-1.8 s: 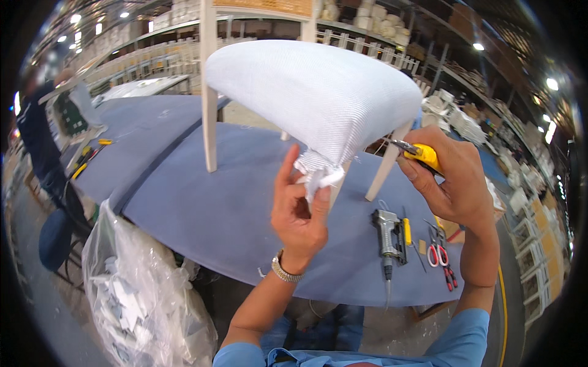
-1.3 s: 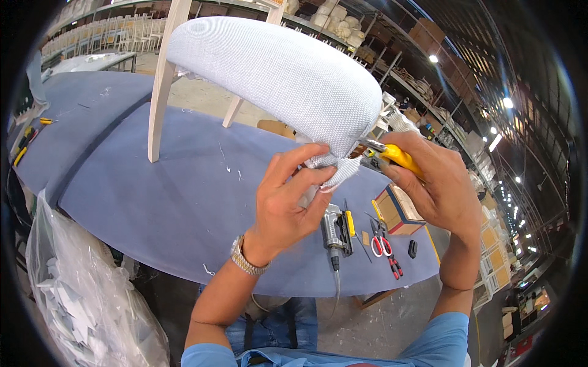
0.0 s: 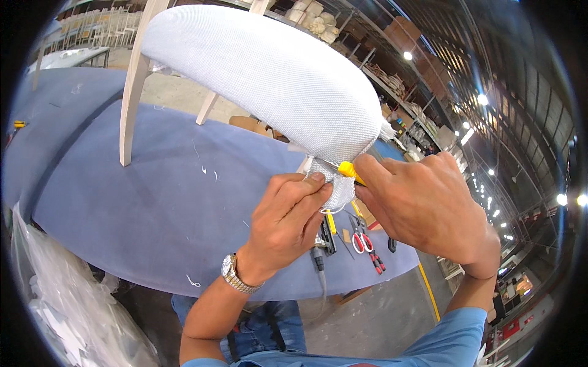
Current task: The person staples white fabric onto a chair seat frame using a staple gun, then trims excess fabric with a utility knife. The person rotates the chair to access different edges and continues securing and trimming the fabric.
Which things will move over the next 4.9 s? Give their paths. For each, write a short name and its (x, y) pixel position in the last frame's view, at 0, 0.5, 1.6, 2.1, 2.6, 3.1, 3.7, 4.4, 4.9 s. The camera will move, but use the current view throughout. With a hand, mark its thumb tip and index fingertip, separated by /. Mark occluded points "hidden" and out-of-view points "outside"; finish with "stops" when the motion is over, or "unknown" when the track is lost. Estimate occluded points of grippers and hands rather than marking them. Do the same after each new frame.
yellow utility knife: (350, 172) (362, 179) (367, 191) (365, 185) (370, 190) (372, 195) (360, 182) (349, 175) (340, 170)
white fabric scrap: (333, 187) (337, 190) (339, 202) (338, 201) (331, 209) (327, 211) (300, 198) (286, 191) (278, 190)
left hand: (318, 203)/(329, 186) (321, 202)/(331, 190) (331, 207)/(334, 166) (314, 202)/(328, 183) (306, 205)/(325, 186) (306, 209)/(322, 191) (298, 198)/(294, 191) (293, 189)/(280, 187) (288, 193)/(271, 177)
right hand: (370, 197)/(382, 183) (375, 202)/(392, 190) (380, 211)/(387, 195) (380, 207)/(388, 189) (382, 213)/(392, 194) (378, 214)/(382, 192) (362, 197)/(361, 176) (349, 189)/(354, 168) (343, 180)/(346, 162)

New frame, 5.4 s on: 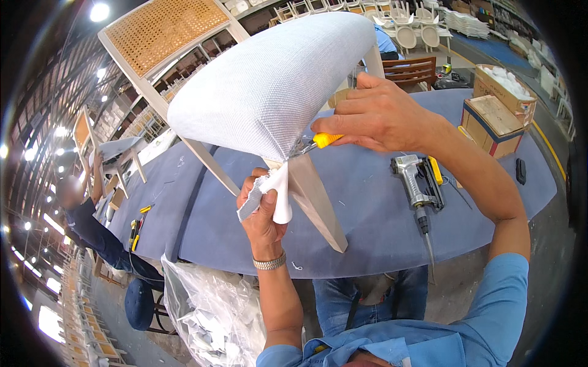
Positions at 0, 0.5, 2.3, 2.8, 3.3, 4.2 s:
wooden chair with white seat and cane back: (268, 87) (268, 87) (310, 124) (315, 100) (272, 84) (230, 106)
yellow utility knife: (325, 139) (395, 161) (338, 208) (345, 210) (336, 214) (465, 161)
white fabric scrap: (268, 191) (283, 190) hidden hidden hidden hidden
left hand: (268, 191)/(261, 173) (279, 190)/(274, 167) unknown
right hand: (338, 147)/(323, 130) (387, 150)/(379, 154) (350, 165)/(345, 172) (337, 185)/(338, 192) (330, 198)/(323, 206) (458, 156)/(466, 152)

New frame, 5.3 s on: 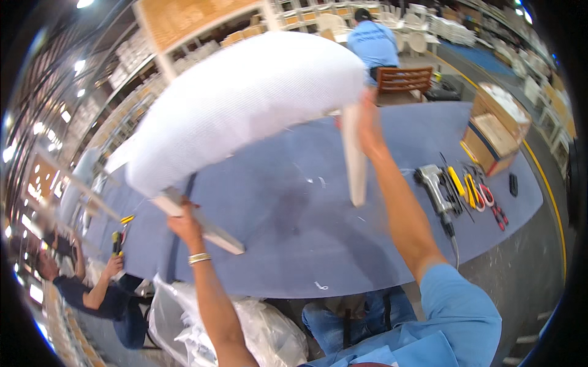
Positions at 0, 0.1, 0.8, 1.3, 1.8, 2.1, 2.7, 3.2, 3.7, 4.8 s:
wooden chair with white seat and cane back: (248, 108) (256, 105) (294, 125) (299, 142) (270, 107) (263, 117) (269, 114) (276, 102) (276, 116) (182, 161)
left hand: (183, 200)/(185, 202) (190, 202)/(192, 204) (214, 232)/(210, 230) (205, 253)/(204, 250) (136, 234)/(160, 215) (138, 195)/(155, 190) (141, 183)/(170, 182) (153, 172)/(176, 163) (158, 216)/(172, 202) (115, 233)/(91, 191)
right hand: (364, 93)/(340, 108) (394, 118)/(369, 119) (499, 89)/(472, 74) (380, 12)/(367, 2) (441, 97)/(422, 87) (447, 132)/(422, 127) (440, 146)/(429, 137) (427, 134)/(433, 121) (444, 189)/(439, 171) outside

